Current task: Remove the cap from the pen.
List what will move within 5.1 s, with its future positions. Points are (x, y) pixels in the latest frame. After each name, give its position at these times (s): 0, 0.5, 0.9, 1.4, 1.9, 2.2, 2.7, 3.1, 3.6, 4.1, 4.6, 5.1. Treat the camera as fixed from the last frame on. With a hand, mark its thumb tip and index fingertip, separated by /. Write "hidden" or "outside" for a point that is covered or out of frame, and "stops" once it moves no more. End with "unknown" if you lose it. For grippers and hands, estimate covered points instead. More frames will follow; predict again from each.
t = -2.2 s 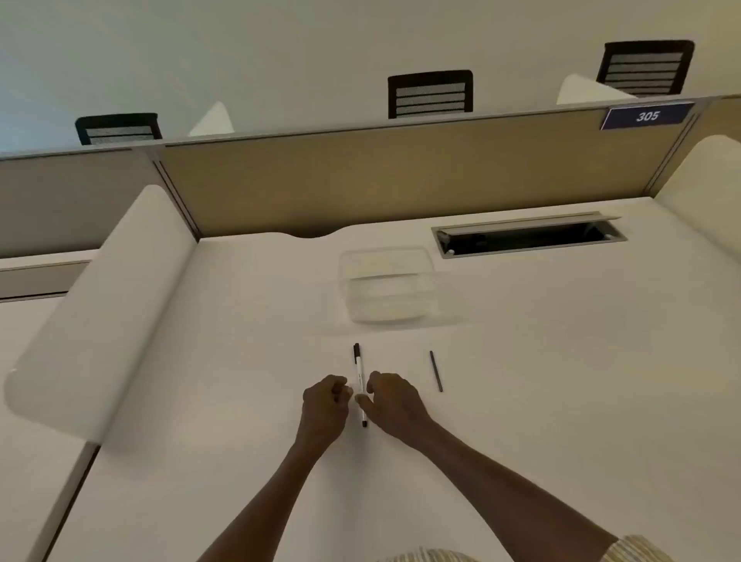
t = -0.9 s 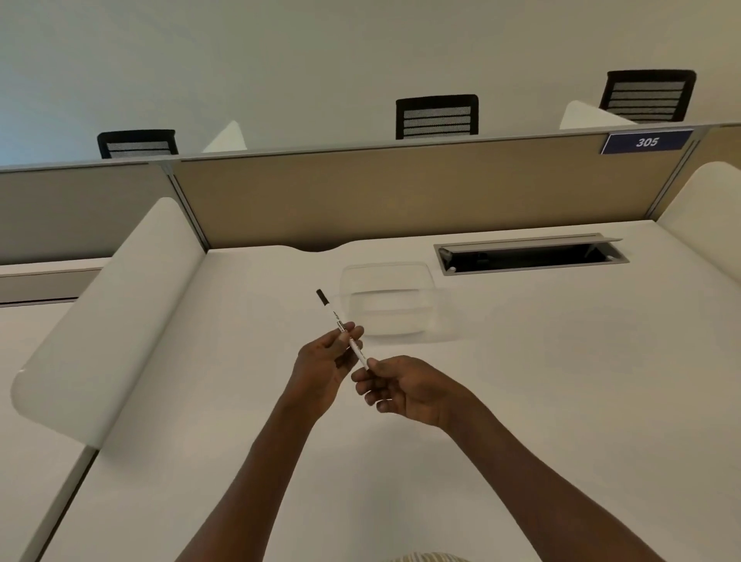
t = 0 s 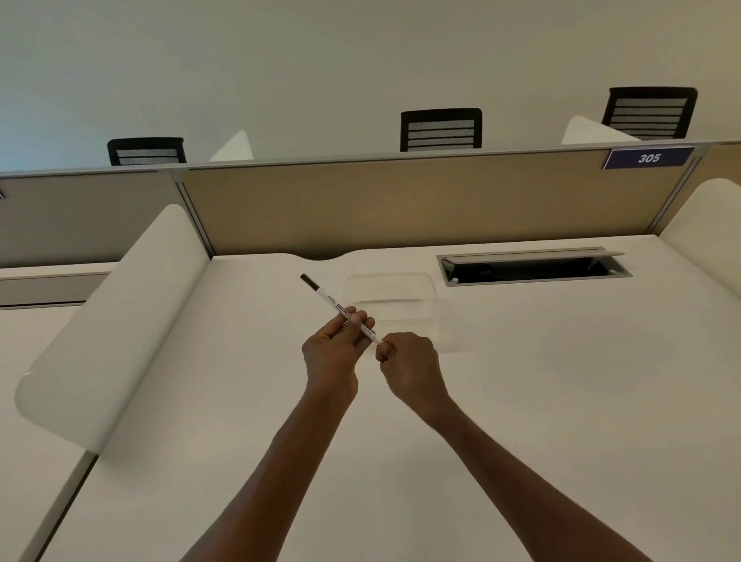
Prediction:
white pen with black cap: (344, 313) (349, 312) (331, 316) (324, 299) (320, 299) (314, 304) (311, 298) (309, 316) (305, 304) (302, 314) (304, 315) (297, 310)
left hand: (359, 319)/(360, 312) (361, 323)/(370, 312) (359, 316)/(365, 312) (353, 308)/(355, 300) (346, 304)/(354, 298) (347, 307)/(349, 302) (339, 302)/(343, 297) (340, 310)/(344, 312) (333, 312)/(340, 302) (328, 313)/(335, 311) stops
right hand: (392, 351)/(379, 364) (377, 343)/(373, 358) (385, 334)/(381, 342) (371, 316)/(363, 335) (369, 309)/(355, 334) (368, 312)/(364, 332) (364, 304)/(351, 330) (366, 324)/(363, 328) (354, 320)/(348, 342) (344, 318)/(347, 341) (348, 322)/(351, 331) (346, 320)/(341, 333)

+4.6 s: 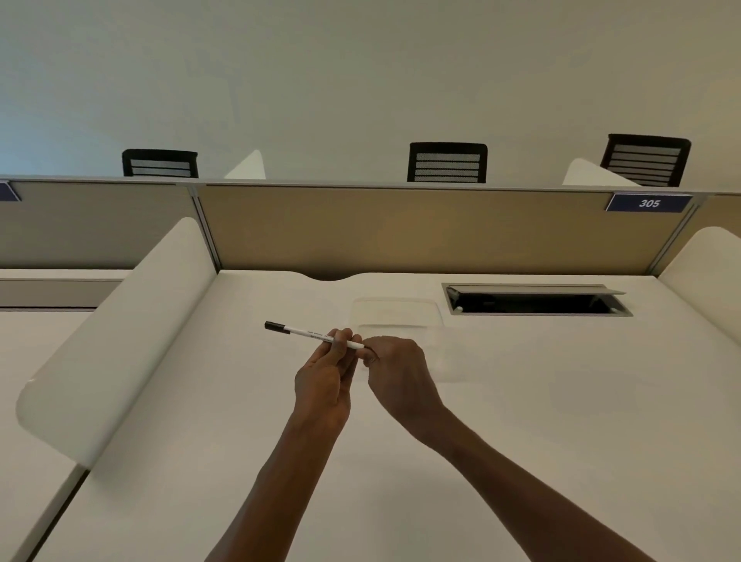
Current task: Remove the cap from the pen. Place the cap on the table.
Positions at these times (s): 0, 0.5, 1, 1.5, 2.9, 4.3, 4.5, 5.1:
white pen with black cap: (317, 336) (312, 331) (314, 320) (309, 337) (323, 355) (320, 382) stops
left hand: (345, 337)/(350, 334) (345, 336)/(345, 331) (339, 328)/(345, 321) (339, 336)/(344, 337) (354, 343)/(366, 329) (352, 370)/(360, 366) (351, 370)/(359, 366) (344, 371)/(352, 369)
right hand: (361, 346)/(363, 355) (360, 344)/(353, 357) (357, 341)/(348, 349) (366, 348)/(353, 345) (388, 343)/(365, 331) (373, 354)/(372, 363) (367, 362)/(367, 348) (366, 356)/(367, 348)

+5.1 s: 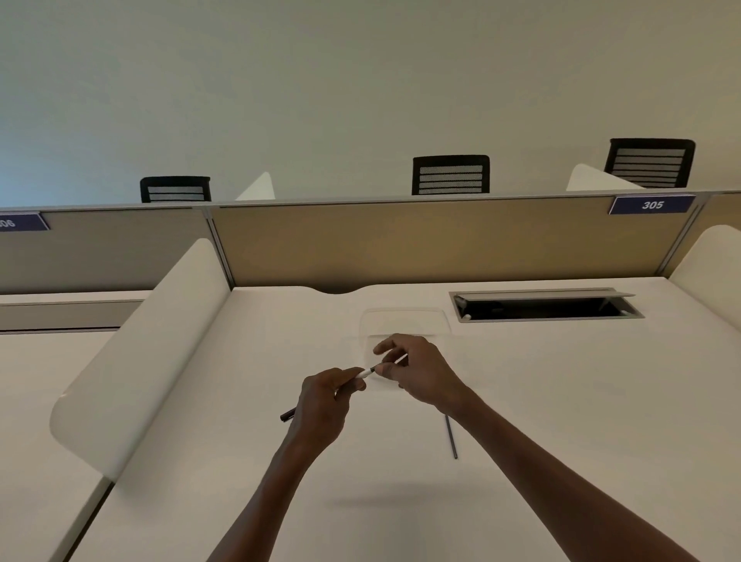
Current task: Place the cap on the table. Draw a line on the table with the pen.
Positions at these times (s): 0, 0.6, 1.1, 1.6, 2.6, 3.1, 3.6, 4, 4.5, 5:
short black pen end piece: (388, 364) (383, 362) (382, 360) (369, 365) (399, 353) (412, 419) (411, 428) (408, 428) stops
left hand: (354, 379)/(363, 378) (351, 381)/(360, 378) (350, 381)/(359, 378) (348, 379)/(357, 377) (342, 373)/(347, 359) (339, 387)/(343, 373) (347, 389)/(350, 375) (346, 390)/(348, 377) (350, 388)/(352, 374) (351, 387)/(351, 369)
right hand: (375, 364)/(375, 356) (381, 366)/(375, 362) (380, 365)/(373, 362) (387, 353)/(371, 355) (399, 365)/(400, 358) (410, 432)/(417, 428) (411, 436)/(419, 434) (409, 435)/(422, 434) (410, 436)/(430, 436) (397, 420)/(398, 424)

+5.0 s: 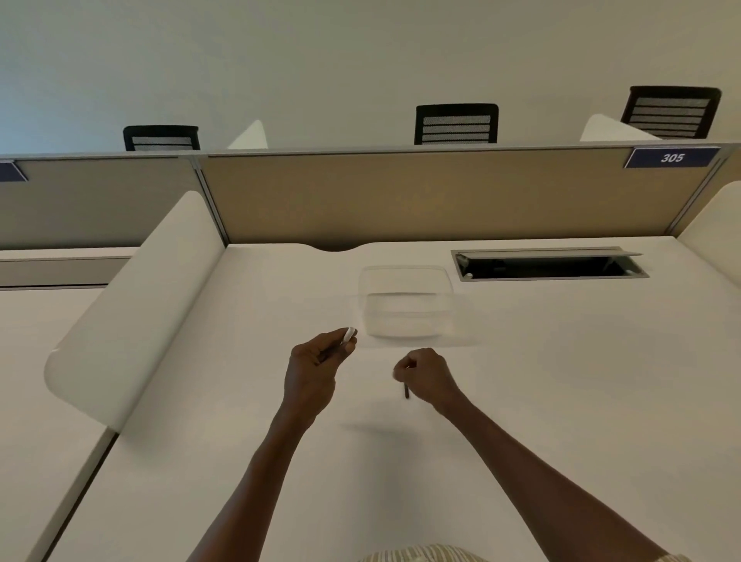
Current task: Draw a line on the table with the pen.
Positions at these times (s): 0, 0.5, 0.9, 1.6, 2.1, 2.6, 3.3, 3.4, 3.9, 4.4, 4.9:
white pen with black cap: (336, 346) (355, 349) (373, 345) (402, 353) (400, 356) (397, 366) (353, 363) (355, 364) (351, 359) (354, 363) (355, 365)
left hand: (352, 343)/(352, 326) (355, 335)/(359, 326) (369, 338)/(372, 325) (342, 372)/(326, 353) (337, 403)/(302, 377) stops
right hand: (398, 376)/(399, 380) (365, 363)/(358, 375) (377, 350)/(374, 354) (401, 351)/(402, 353) (404, 355)/(404, 359) (409, 357)/(426, 355) (348, 363)/(348, 343) (351, 364)/(351, 342) (349, 359)/(348, 334) (352, 362)/(351, 340) (353, 366)/(351, 344)

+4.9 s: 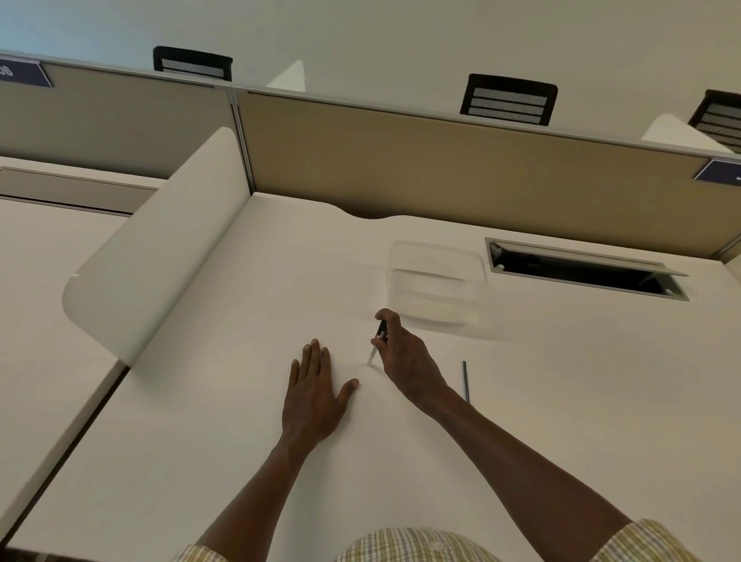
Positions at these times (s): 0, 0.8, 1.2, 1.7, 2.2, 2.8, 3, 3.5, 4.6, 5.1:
white pen with black cap: (377, 342) (374, 331) (376, 337) (375, 318) (372, 334) (373, 312) (372, 333) (372, 332) (376, 301) (380, 299)
right hand: (375, 342)/(377, 320) (373, 333)/(374, 311) (372, 336)/(374, 317) (377, 318)/(380, 292) (369, 332)/(369, 314) (374, 310)/(376, 284) (370, 329)/(370, 309) (370, 329)/(368, 309) (374, 297)/(378, 261) (380, 290)/(383, 260)

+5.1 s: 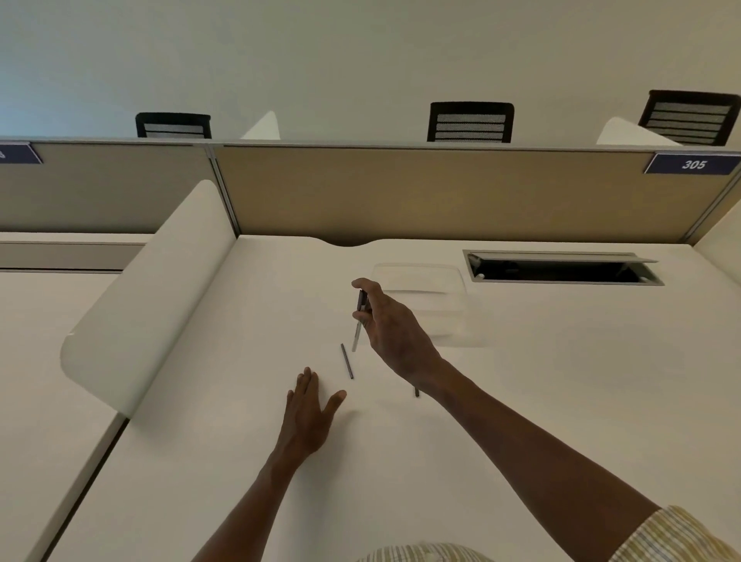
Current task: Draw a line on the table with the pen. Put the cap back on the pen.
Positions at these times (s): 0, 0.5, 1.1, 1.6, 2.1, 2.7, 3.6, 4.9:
white pen with black cap: (359, 320) (337, 326) (316, 331) (311, 328) (315, 328) (326, 319) (337, 307) (334, 316)
thin dark ink cartridge: (347, 362) (347, 362) (347, 362) (349, 356) (347, 352) (387, 278) (408, 309) (408, 309)
left hand: (341, 391)/(310, 371) (345, 350)/(343, 332) (322, 341)/(320, 330) (319, 335)/(317, 327) (322, 334)/(319, 326) (334, 327)/(331, 321) (345, 314)/(342, 307) (347, 327)/(343, 317)
right hand: (359, 312)/(356, 283) (335, 322)/(330, 292) (360, 327)/(370, 340) (347, 353)/(357, 358) (345, 352)/(356, 353) (397, 279)/(401, 281) (403, 280)/(408, 286) (363, 354)/(360, 350)

